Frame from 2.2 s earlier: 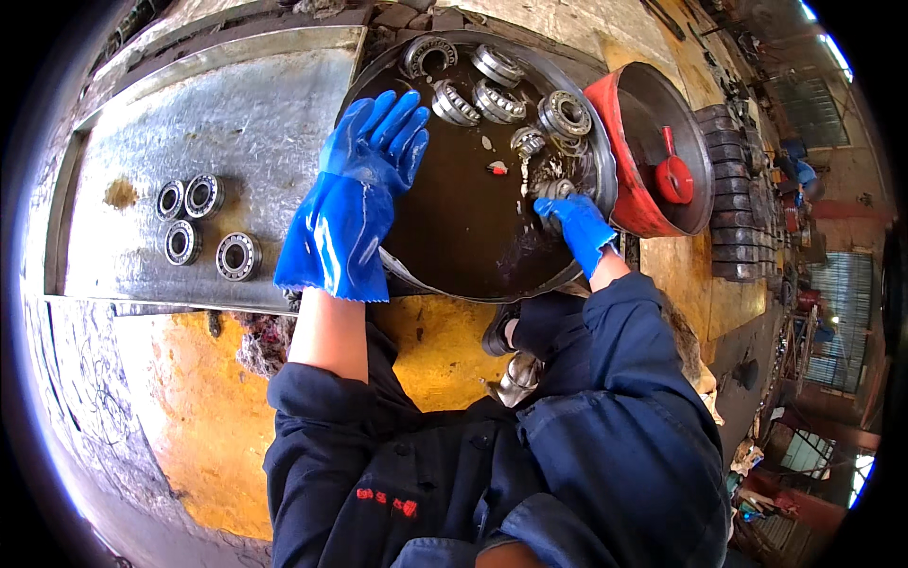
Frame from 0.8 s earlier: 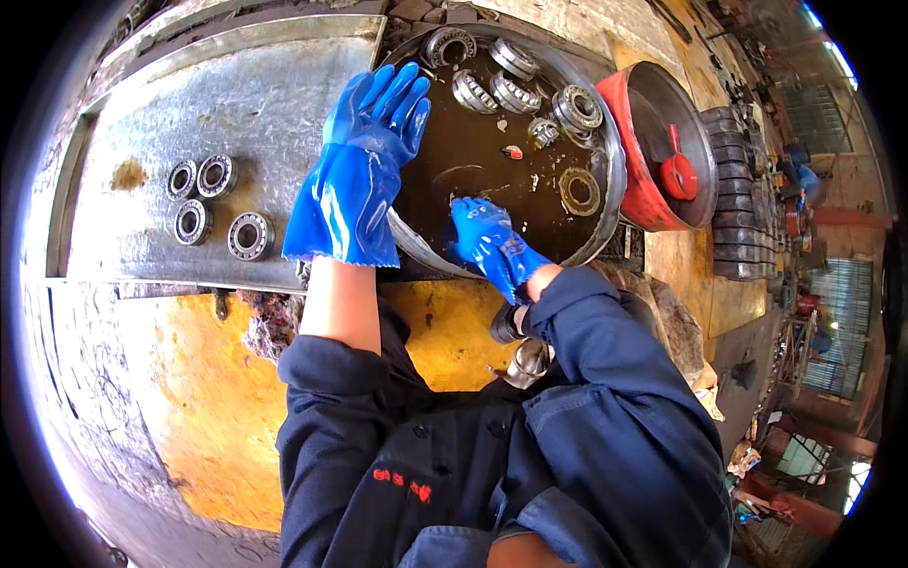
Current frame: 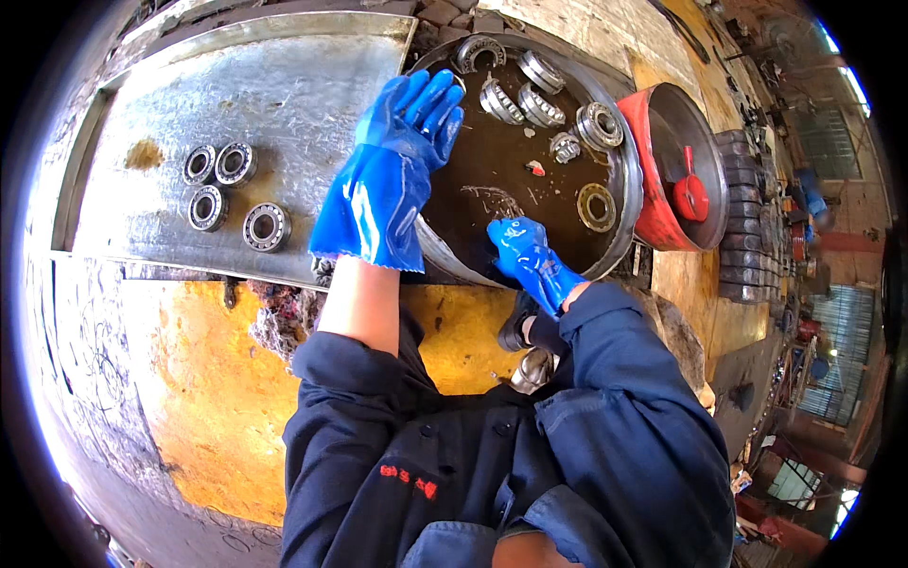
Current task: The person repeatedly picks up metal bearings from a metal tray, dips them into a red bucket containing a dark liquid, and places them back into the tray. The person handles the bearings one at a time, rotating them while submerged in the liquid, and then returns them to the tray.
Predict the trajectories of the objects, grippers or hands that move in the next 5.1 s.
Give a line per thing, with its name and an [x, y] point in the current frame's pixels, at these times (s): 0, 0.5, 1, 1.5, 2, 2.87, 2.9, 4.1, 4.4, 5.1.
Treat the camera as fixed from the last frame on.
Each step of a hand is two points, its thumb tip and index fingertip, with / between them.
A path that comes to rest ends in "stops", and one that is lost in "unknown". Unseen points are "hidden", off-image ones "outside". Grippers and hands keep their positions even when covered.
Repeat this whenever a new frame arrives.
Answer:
left hand: [399, 82]/[427, 73] [403, 83]/[431, 75] [401, 83]/[431, 73] [397, 85]/[425, 75] [392, 86]/[424, 76] [385, 85]/[417, 75] [386, 86]/[418, 76] [418, 72]/[456, 69] [419, 75]/[451, 71] [410, 82]/[442, 70]
right hand: [496, 255]/[500, 238] [502, 248]/[501, 241] [505, 247]/[507, 241] [505, 249]/[506, 245] [487, 249]/[494, 247] [488, 248]/[491, 245] [490, 247]/[494, 244] [518, 254]/[519, 242] [511, 248]/[517, 237] [518, 246]/[518, 243]

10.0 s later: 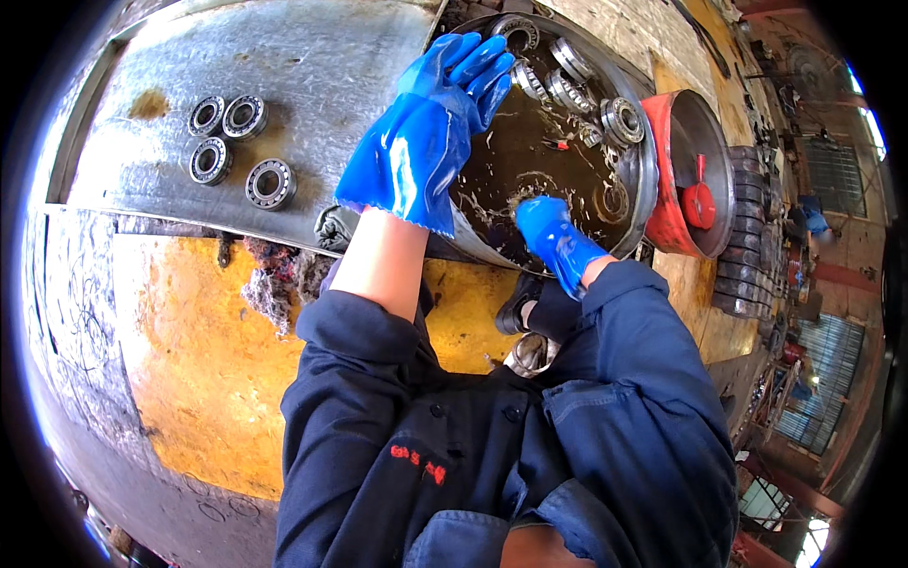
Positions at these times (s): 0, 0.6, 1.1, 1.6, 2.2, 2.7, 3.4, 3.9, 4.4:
large steel spherical roller bearing: hidden [528, 206] [520, 213] hidden hidden hidden [516, 212] [563, 172] [585, 163]
left hand: [443, 40]/[475, 36] [439, 38]/[472, 35] [438, 39]/[470, 37] [438, 41]/[469, 37] [448, 35]/[475, 36] [449, 35]/[475, 37] [453, 50]/[481, 44] [466, 64]/[483, 65] [537, 142]/[544, 138]
right hand: [522, 227]/[525, 220] [527, 222]/[524, 215] [520, 221]/[521, 216] [520, 221]/[524, 210] [519, 226]/[520, 219] [522, 232]/[521, 221] [525, 212]/[528, 201] [589, 181]/[580, 180] [609, 181]/[595, 171]

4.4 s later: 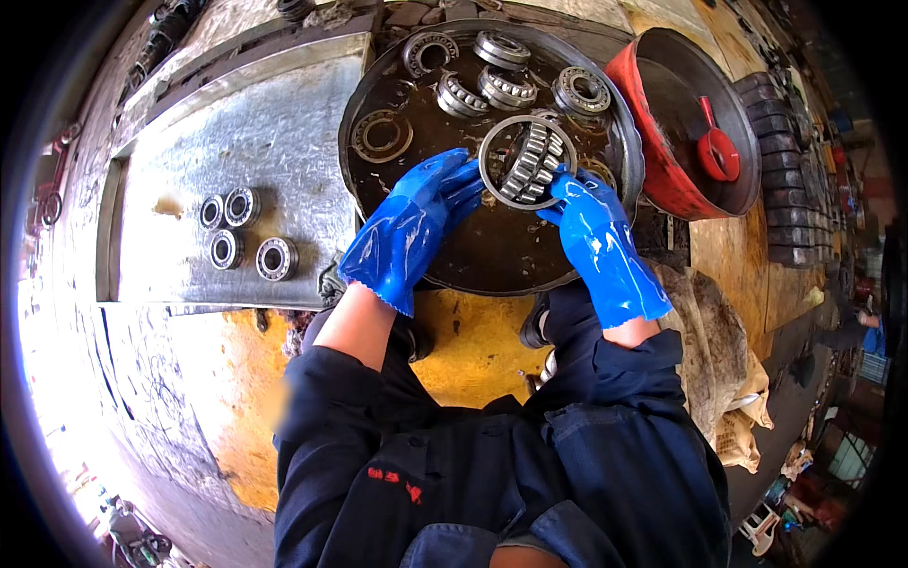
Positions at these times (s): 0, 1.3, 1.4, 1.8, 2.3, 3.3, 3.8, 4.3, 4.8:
large steel spherical roller bearing: [528, 162] [512, 187] [513, 186] [530, 181] [574, 157] [509, 186] [529, 177] [536, 183] [531, 196]
left hand: [450, 165]/[469, 153] [494, 189]/[497, 191] [493, 191]/[495, 192] [477, 157]/[484, 164] [429, 159]/[456, 144] [456, 172]/[476, 185] [518, 196]/[529, 192] [518, 194]/[521, 199] [501, 190]/[488, 164]
right hand: [558, 173]/[546, 165] [542, 175]/[537, 191] [542, 176]/[537, 190] [549, 185]/[534, 186] [563, 183]/[542, 178] [539, 176]/[547, 171] [553, 174]/[567, 155] [560, 176]/[579, 150] [545, 187]/[557, 169]

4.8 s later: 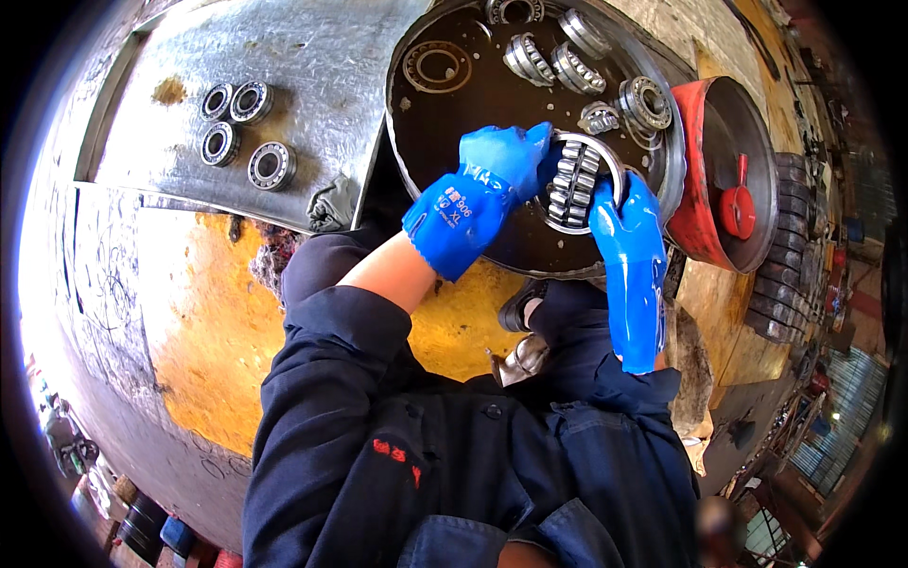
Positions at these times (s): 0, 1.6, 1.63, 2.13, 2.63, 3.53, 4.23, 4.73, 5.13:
large steel spherical roller bearing: [577, 182] [560, 163] [559, 161] [551, 155] [533, 174] hidden hidden hidden hidden
left hand: [549, 165]/[543, 135] [541, 168]/[535, 153] [538, 165]/[530, 150] [522, 158]/[511, 137] [517, 181]/[499, 157] [470, 195]/[467, 185] [465, 205]/[465, 190] [471, 208]/[470, 192] [488, 205]/[486, 192]
right hand: [599, 180]/[612, 166] [589, 177]/[585, 164] [584, 179]/[577, 166] [565, 171]/[569, 155] [563, 183]/[566, 178] [563, 175]/[568, 172] [572, 173]/[579, 165] [562, 170]/[568, 163] [566, 169]/[572, 164]

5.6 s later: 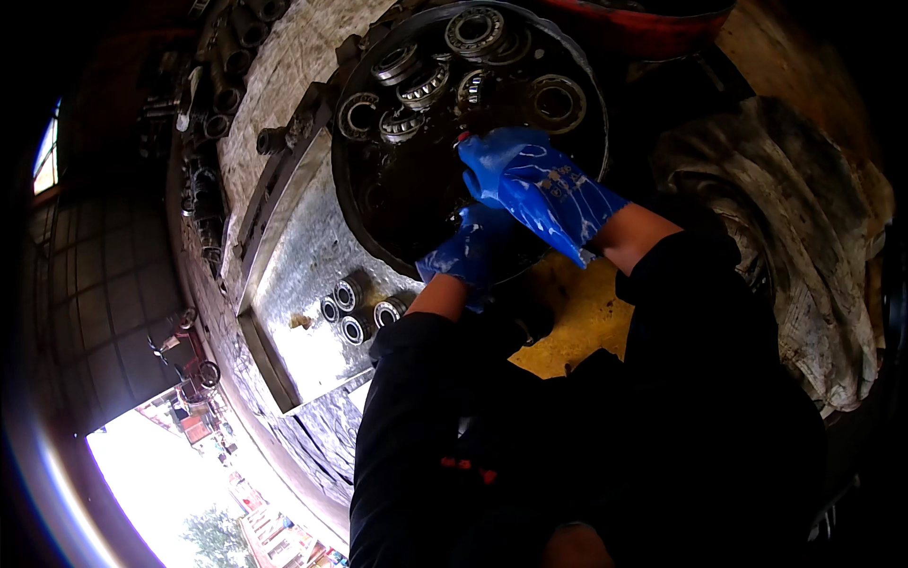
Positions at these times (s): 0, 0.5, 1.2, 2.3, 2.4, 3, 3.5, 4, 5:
left hand: [506, 225]/[499, 215] [504, 230]/[501, 218] [516, 216]/[506, 213] [527, 213]/[523, 205] [515, 216]/[512, 210] unknown
right hand: [470, 170]/[476, 153] [463, 177]/[462, 157] [482, 163]/[483, 147] [488, 162]/[484, 144] [486, 163]/[482, 147] [474, 161]/[469, 140] [473, 164]/[472, 141] [489, 141]/[477, 125] [530, 141]/[501, 123]

